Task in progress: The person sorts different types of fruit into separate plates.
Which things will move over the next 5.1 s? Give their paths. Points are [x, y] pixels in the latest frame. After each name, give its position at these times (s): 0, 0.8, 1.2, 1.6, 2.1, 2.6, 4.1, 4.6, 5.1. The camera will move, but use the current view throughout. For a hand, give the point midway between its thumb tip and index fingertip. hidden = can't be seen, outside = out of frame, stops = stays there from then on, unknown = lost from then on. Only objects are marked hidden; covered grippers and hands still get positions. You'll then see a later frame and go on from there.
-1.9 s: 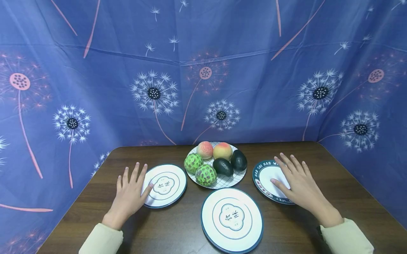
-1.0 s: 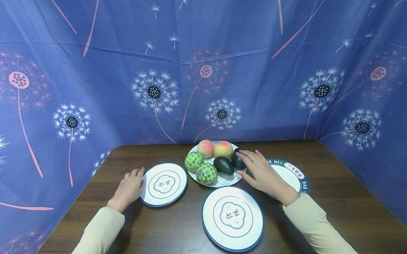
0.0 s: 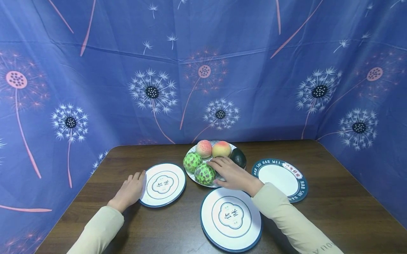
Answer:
green custard apple: [205, 174] [205, 174] [204, 175] [204, 175] [199, 172] [184, 172] [155, 182] stops
right hand: [214, 173] [207, 176] [207, 176] [207, 175] [200, 174] [185, 174] [156, 184] stops

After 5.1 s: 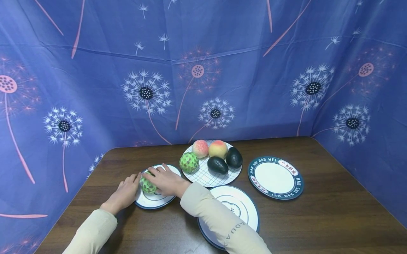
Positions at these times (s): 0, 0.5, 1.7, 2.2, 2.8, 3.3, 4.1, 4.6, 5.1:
green custard apple: [189, 162] [189, 162] [189, 162] [188, 163] [186, 163] [186, 163] [185, 164] [180, 165] [175, 169]
right hand: [151, 184] [152, 183] [163, 173] [178, 165] [185, 164] [188, 165] [187, 167] [181, 167] [175, 172]

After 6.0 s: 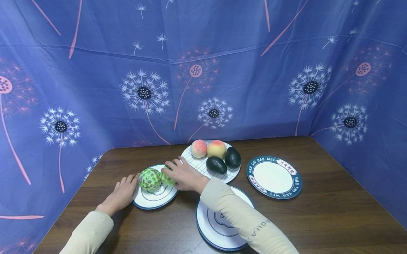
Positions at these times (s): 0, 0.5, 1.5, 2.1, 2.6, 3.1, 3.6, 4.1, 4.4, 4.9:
left hand: [138, 183] [139, 183] [139, 182] [139, 181] [137, 174] [146, 163] [168, 160] [190, 162] [201, 165] [213, 167]
right hand: [170, 179] [170, 182] [169, 181] [172, 179] [184, 173] [209, 174] [233, 180] [240, 191] [241, 194] [241, 197]

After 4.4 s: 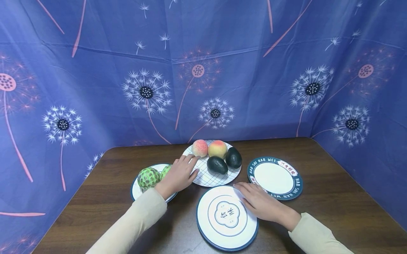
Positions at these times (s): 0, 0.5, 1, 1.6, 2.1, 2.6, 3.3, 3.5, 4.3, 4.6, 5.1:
dark green avocado: [218, 165] [218, 165] [220, 164] [219, 165] [219, 165] [217, 164] [218, 170] [218, 175] [220, 202] [219, 204] [217, 207]
left hand: [202, 164] [215, 167] [220, 165] [221, 166] [220, 166] [218, 166] [219, 172] [219, 177] [222, 203] [222, 205] [221, 208]

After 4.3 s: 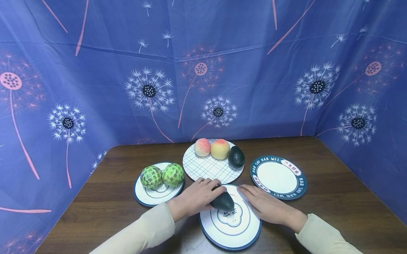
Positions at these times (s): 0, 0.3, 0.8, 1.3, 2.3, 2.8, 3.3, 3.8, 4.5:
left hand: [224, 202] [225, 205] [223, 207] [223, 207] [229, 203] [236, 184] [236, 169] [239, 161] [242, 161]

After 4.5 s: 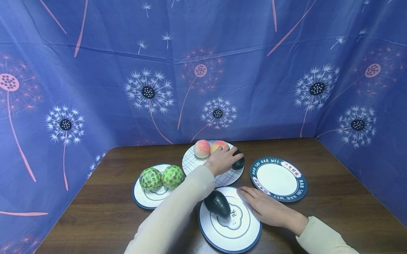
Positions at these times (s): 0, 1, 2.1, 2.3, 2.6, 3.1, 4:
dark green avocado: [237, 159] [235, 158] [235, 158] [235, 158] [237, 159] [237, 159] [239, 174]
left hand: [242, 162] [239, 163] [239, 164] [238, 164] [239, 164] [240, 165] [240, 183]

